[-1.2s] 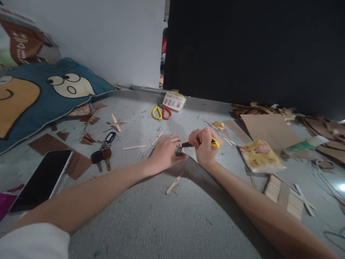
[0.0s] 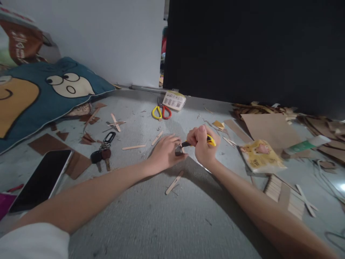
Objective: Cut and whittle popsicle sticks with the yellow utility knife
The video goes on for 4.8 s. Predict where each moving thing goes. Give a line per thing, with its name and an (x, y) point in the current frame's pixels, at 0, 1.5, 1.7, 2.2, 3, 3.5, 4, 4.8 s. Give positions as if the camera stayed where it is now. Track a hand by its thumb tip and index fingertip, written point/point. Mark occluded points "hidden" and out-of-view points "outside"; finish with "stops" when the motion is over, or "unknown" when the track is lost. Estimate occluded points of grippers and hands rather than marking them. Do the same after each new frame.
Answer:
yellow utility knife: (202, 142) (202, 142) (206, 141) (204, 143) (204, 147) (202, 148) (189, 149) (189, 150)
wooden popsicle stick: (182, 149) (182, 148) (183, 147) (181, 146) (179, 144) (179, 143) (170, 131) (170, 129)
left hand: (188, 155)/(182, 152) (188, 155)/(185, 149) (188, 155)/(186, 145) (186, 155)/(181, 139) (184, 151)/(180, 133) (184, 150)/(179, 133) (177, 137)/(169, 119) (173, 133)/(173, 131)
right hand: (202, 125)/(198, 142) (207, 123)/(200, 141) (211, 124)/(204, 141) (213, 125)/(206, 142) (212, 133)/(207, 149) (208, 137)/(203, 150) (181, 151)/(177, 141) (183, 148)/(177, 137)

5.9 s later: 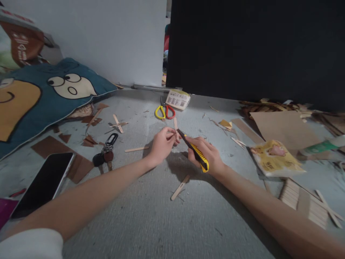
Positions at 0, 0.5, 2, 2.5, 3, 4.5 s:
yellow utility knife: (196, 153) (197, 153) (196, 153) (196, 153) (196, 153) (189, 156)
right hand: (190, 150)/(183, 138) (190, 150)/(183, 139) (190, 149)/(183, 138) (190, 149)/(184, 139) (189, 148)/(186, 140) (185, 150)/(176, 140)

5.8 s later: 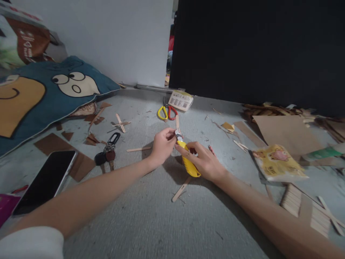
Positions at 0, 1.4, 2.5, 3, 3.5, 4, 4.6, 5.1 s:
yellow utility knife: (188, 158) (200, 153) (212, 139) (214, 137) (211, 139) (209, 138) (210, 140) (205, 138)
right hand: (188, 155)/(175, 150) (193, 149)/(186, 140) (204, 130)/(198, 135) (206, 129)/(199, 132) (205, 130)/(198, 132) (204, 131)/(197, 132) (206, 134)/(200, 131) (196, 137)/(194, 128)

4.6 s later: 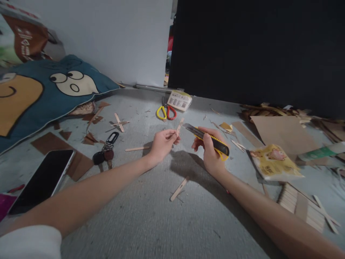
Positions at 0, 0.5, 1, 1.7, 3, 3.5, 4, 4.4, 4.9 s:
yellow utility knife: (208, 140) (203, 137) (193, 143) (191, 147) stops
wooden popsicle stick: (179, 128) (179, 127) (169, 123) (170, 122) (188, 132) (187, 133) (188, 130) (182, 128) (185, 131)
notched wooden popsicle stick: (180, 189) (180, 189) (180, 189) (181, 192) (189, 136) (189, 136) (192, 135) (194, 135) (191, 140)
left hand: (180, 132)/(179, 137) (180, 132)/(179, 134) (172, 125)/(171, 130) (172, 123)/(170, 130) (189, 138)/(184, 145) (189, 138)/(184, 144) (190, 136)/(184, 142) (183, 134)/(182, 142) (182, 139)/(183, 144)
right hand: (205, 133)/(198, 131) (195, 137)/(193, 128) (193, 142)/(183, 136) (186, 182)/(186, 187) (193, 141)/(186, 140) (193, 140)/(185, 140) (196, 138)/(187, 137) (195, 136)/(188, 140) (190, 143)/(184, 143)

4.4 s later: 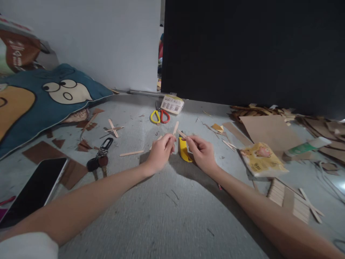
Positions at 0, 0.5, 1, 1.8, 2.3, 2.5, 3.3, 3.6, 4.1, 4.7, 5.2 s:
yellow utility knife: (184, 150) (184, 150) (184, 150) (184, 150) (184, 150) (184, 150) (178, 158) (219, 137) (200, 153) (199, 156) (197, 155)
wooden popsicle stick: (175, 132) (178, 135) (182, 137) (180, 138) (179, 135) (172, 129) (173, 134) (178, 149) (173, 158) (174, 157) (171, 151)
notched wooden popsicle stick: (185, 138) (183, 143) (183, 143) (184, 142) (183, 141) (190, 137) (195, 135) stops
left hand: (175, 138)/(176, 145) (175, 142)/(177, 147) (176, 146)/(179, 150) (175, 149)/(180, 150) (175, 142)/(176, 148) (174, 135)/(174, 142) (168, 135)/(169, 139) (174, 143)/(173, 147) (169, 150)/(167, 155) (169, 150)/(170, 152) (170, 145)/(174, 148)
right hand: (187, 139)/(181, 143) (183, 146)/(177, 146) (182, 144)/(179, 153) (180, 143)/(181, 155) (182, 139)/(180, 150) (187, 138)/(184, 143) (180, 157)/(180, 153) (203, 135)/(207, 137) (185, 150)/(181, 152) (183, 154)/(178, 155) (182, 151)/(178, 154)

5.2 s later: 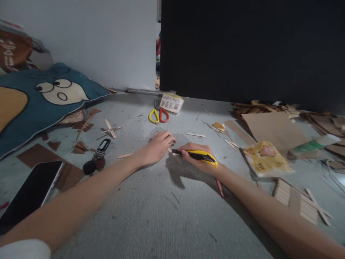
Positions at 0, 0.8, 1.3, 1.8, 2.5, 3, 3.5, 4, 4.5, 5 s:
yellow utility knife: (197, 155) (198, 158) (198, 143) (202, 151) (198, 156) (196, 160) (204, 141) (200, 151) (196, 159) (200, 141)
left hand: (169, 144)/(174, 148) (175, 158)/(173, 147) (177, 159)/(173, 147) (177, 157)/(174, 145) (177, 157)/(174, 153) (176, 157)/(174, 153) (177, 159)/(174, 153) stops
right hand: (182, 152)/(178, 154) (183, 154)/(180, 157) (183, 140)/(186, 146) (187, 144)/(188, 151) (182, 151)/(184, 155) (179, 155)/(183, 158) (189, 137)/(191, 145) (184, 145)/(187, 153) (179, 153)/(185, 157) (185, 138)/(187, 143)

